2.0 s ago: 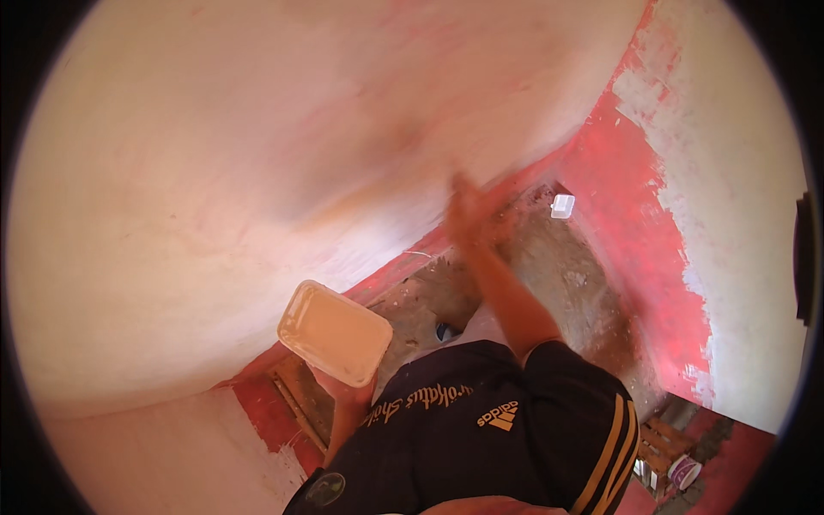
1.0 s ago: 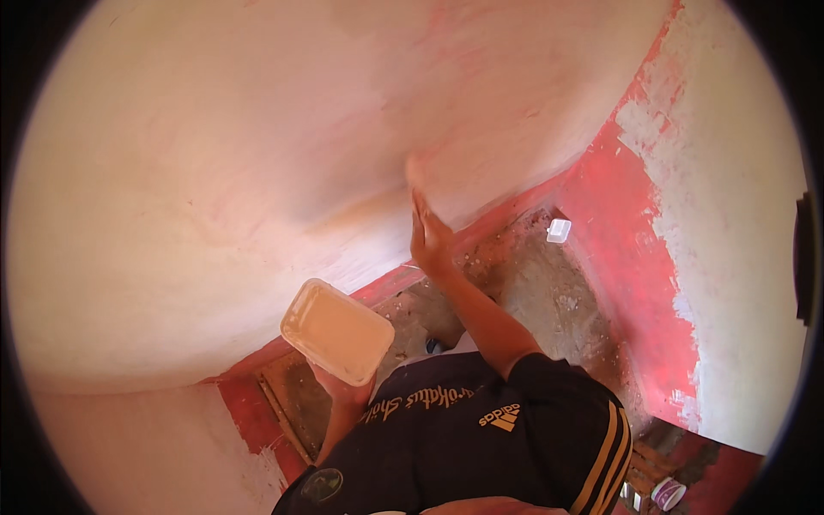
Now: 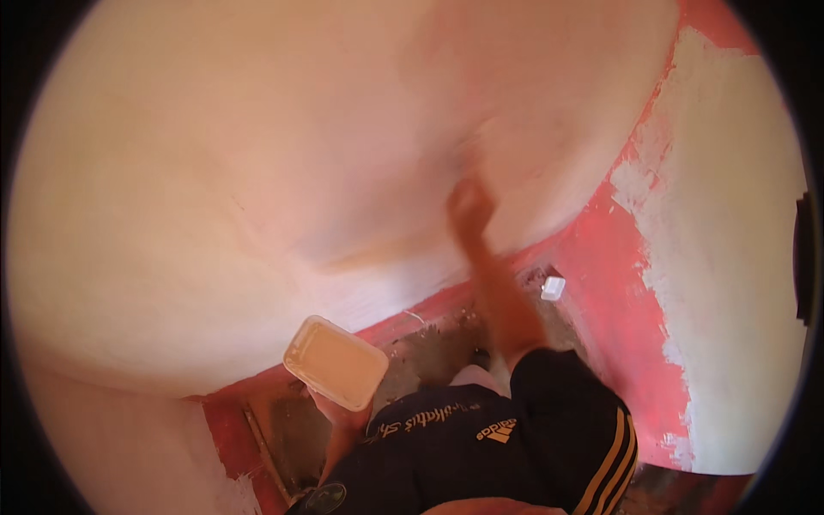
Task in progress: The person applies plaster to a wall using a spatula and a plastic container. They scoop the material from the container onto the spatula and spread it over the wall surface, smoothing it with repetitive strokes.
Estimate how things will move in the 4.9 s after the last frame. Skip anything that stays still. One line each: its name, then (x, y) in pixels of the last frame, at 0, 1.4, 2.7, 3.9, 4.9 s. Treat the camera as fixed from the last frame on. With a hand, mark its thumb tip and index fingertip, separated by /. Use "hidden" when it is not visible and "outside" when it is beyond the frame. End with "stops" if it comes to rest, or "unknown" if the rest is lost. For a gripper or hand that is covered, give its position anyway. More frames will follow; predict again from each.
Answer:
rectangular plastic plaster container: (336, 363) (311, 398) (591, 225) (490, 273) (384, 318)
wide spatula with red grip: (476, 152) (515, 166) (643, 149) (577, 131) (550, 146)
left hand: (313, 370)/(326, 351) (290, 407)/(304, 387) (586, 231)/(583, 217) (469, 283)/(479, 262) (356, 328)/(371, 308)
right hand: (467, 179)/(472, 158) (508, 185)/(511, 158) (652, 153)/(648, 146) (564, 142)/(569, 135) (523, 168)/(520, 164)

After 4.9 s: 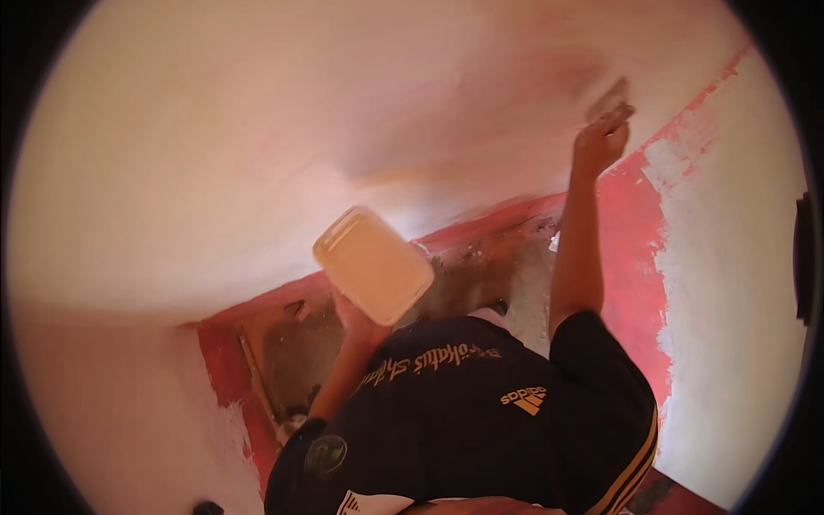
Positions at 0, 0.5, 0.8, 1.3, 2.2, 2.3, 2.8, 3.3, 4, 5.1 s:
rectangular plastic plaster container: (373, 265) (386, 253) (391, 261) (532, 251) (644, 202) (656, 203) (680, 192) (646, 218) (353, 322) (295, 324)
wide spatula with red grip: (613, 103) (456, 197) (404, 241) (544, 239) (662, 185) (667, 178) (696, 157) (757, 97) (738, 56) hidden
left hand: (339, 274)/(360, 251) (351, 251)/(380, 230) (367, 255)/(393, 238) (513, 241)/(539, 226) (628, 192)/(645, 178) (647, 195)/(656, 180) (678, 187)/(675, 173) (656, 223)/(638, 197) (318, 325)/(347, 305) (285, 333)/(299, 304)
right hand: (575, 118)/(571, 112) (473, 199)/(477, 171) (420, 239)/(417, 199) (555, 241)/(544, 205) (673, 185)/(671, 160) (679, 182)/(677, 157) (708, 161)/(703, 147) unknown

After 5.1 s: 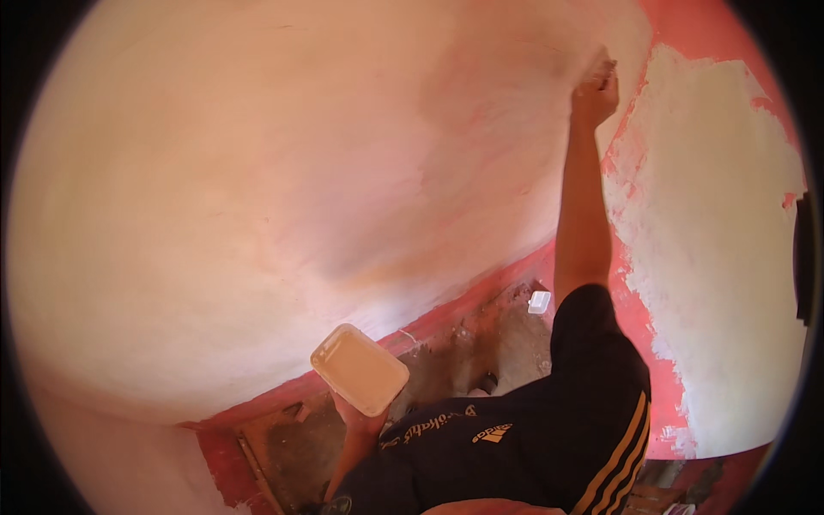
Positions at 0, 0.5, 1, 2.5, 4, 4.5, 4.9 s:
rectangular plastic plaster container: (360, 370) (383, 355) (437, 319) (384, 352) (504, 278) (583, 217) (595, 213)
wide spatula with red grip: (600, 68) (566, 62) (518, 117) (596, 58) (527, 77) (582, 87) (643, 106)
left hand: (357, 375)/(358, 357) (388, 366)/(378, 346) (454, 325)/(433, 312) (413, 365)/(386, 347) (537, 285)/(502, 273) (603, 224)/(579, 215) (612, 216)/(588, 210)
right hand: (598, 68)/(601, 57) (558, 72)/(560, 50) (513, 119)/(513, 95) (579, 58)/(584, 53) (550, 96)/(552, 70) (585, 102)/(589, 85) (631, 108)/(636, 99)

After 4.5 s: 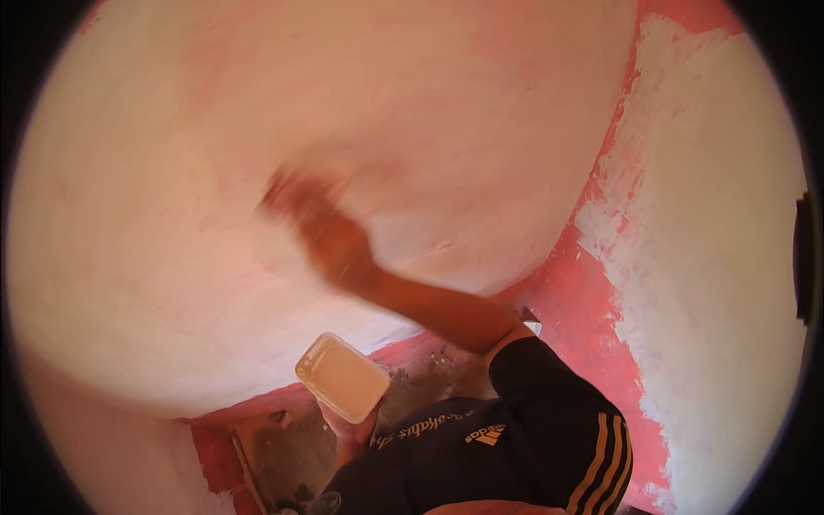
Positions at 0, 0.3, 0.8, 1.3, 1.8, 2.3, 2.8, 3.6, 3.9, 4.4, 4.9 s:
rectangular plastic plaster container: (342, 377) (390, 364) (427, 348) (360, 371) (270, 395) (256, 398) (255, 403) (246, 398) (254, 404) (242, 422) (235, 428)
wide spatula with red grip: (288, 192) (594, 129) (507, 213) (357, 278) (343, 293) (385, 277) (396, 267) (357, 316) (360, 283) (386, 277) (415, 289)
left hand: (383, 390)/(351, 369) (428, 370)/(398, 351) (452, 354)/(429, 342) (355, 378)/(360, 357) (257, 398)/(273, 382) (255, 402)/(260, 386) (239, 402)/(257, 392) (260, 407)/(255, 390) (242, 404)/(254, 395) (231, 424)/(244, 412) (221, 430)/(233, 420)
right hand: (321, 207)/(302, 180) (566, 137)/(578, 117) (502, 216)/(501, 205) (382, 301)/(372, 285) (345, 301)/(350, 283) (378, 298)/(386, 284) (391, 288)/(403, 276) (355, 319)/(361, 306) (358, 302)/(362, 289) (375, 304)/(385, 290) (406, 301)/(424, 285)

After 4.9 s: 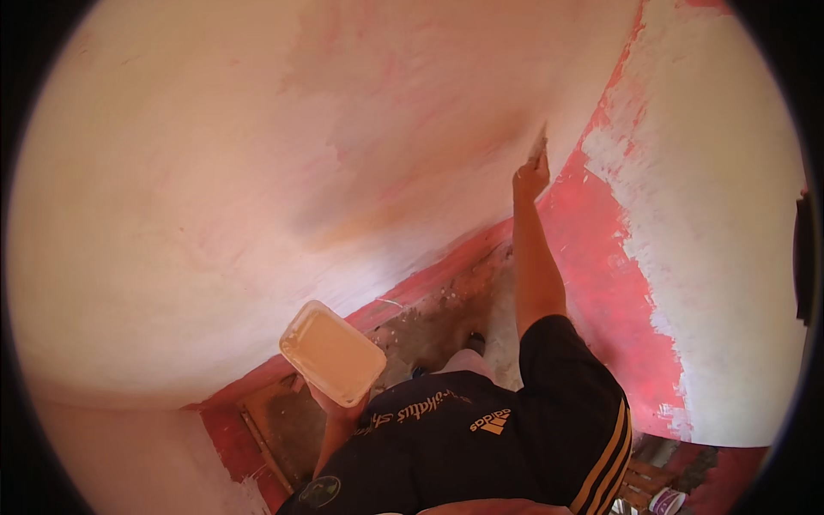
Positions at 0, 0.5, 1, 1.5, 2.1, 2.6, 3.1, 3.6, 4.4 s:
rectangular plastic plaster container: (332, 353) (370, 318) (520, 224) (611, 181) (610, 196) (608, 212) (609, 201) (614, 186) (626, 143)
wide spatula with red grip: (539, 143) (458, 233) (579, 174) (641, 159) (623, 175) (610, 203) (615, 185) (624, 162) (640, 119)
left hand: (311, 362)/(329, 340) (340, 330)/(360, 310) (513, 229)/(511, 211) (600, 183)/(605, 171) (599, 194)/(606, 184) (594, 210)/(605, 197) (594, 194)/(603, 184) (602, 182)/(610, 171) (614, 136)/(618, 130)
right hand: (532, 154)/(546, 140) (472, 246)/(470, 234) (590, 175)/(587, 167) (646, 156)/(641, 143) (627, 176)/(619, 163) (618, 202)/(606, 187) (620, 177)/(611, 167) (635, 163)/(629, 153) (651, 122)/(641, 112)

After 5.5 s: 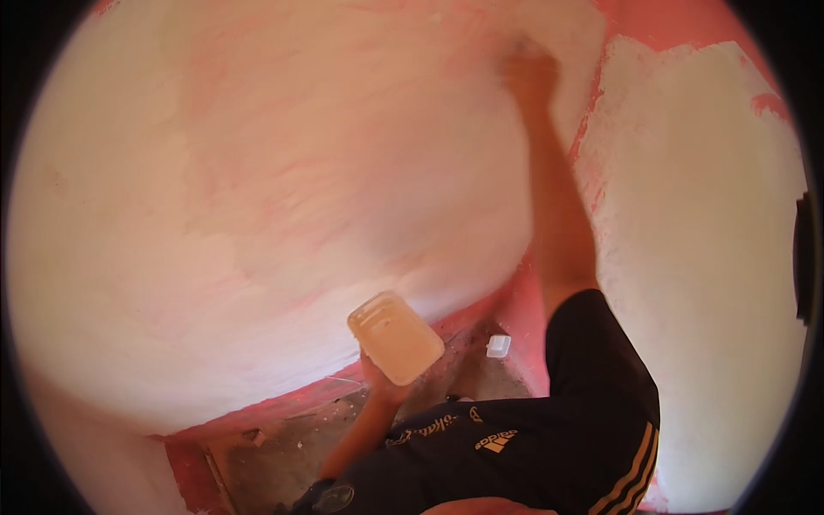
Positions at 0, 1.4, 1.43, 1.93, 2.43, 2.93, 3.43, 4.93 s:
rectangular plastic plaster container: (395, 337) (384, 334) (389, 324) (451, 282) (459, 270) (430, 286) (365, 328) (241, 410)
wide spatula with red grip: (523, 51) (492, 122) (430, 138) (540, 144) (559, 165) (561, 164) (541, 138) (211, 226)
left hand: (391, 342)/(393, 324) (399, 338)/(382, 326) (407, 329)/(390, 318) (478, 289)/(458, 280) (475, 273)/(456, 271) (454, 290)/(426, 283) (383, 333)/(366, 322) (254, 420)/(250, 403)
right hand: (503, 57)/(511, 46) (482, 129)/(485, 119) (460, 139)/(462, 126) (537, 155)/(542, 143) (554, 176)/(556, 168) (556, 166)/(554, 163) (538, 139)/(539, 130) (234, 230)/(218, 205)

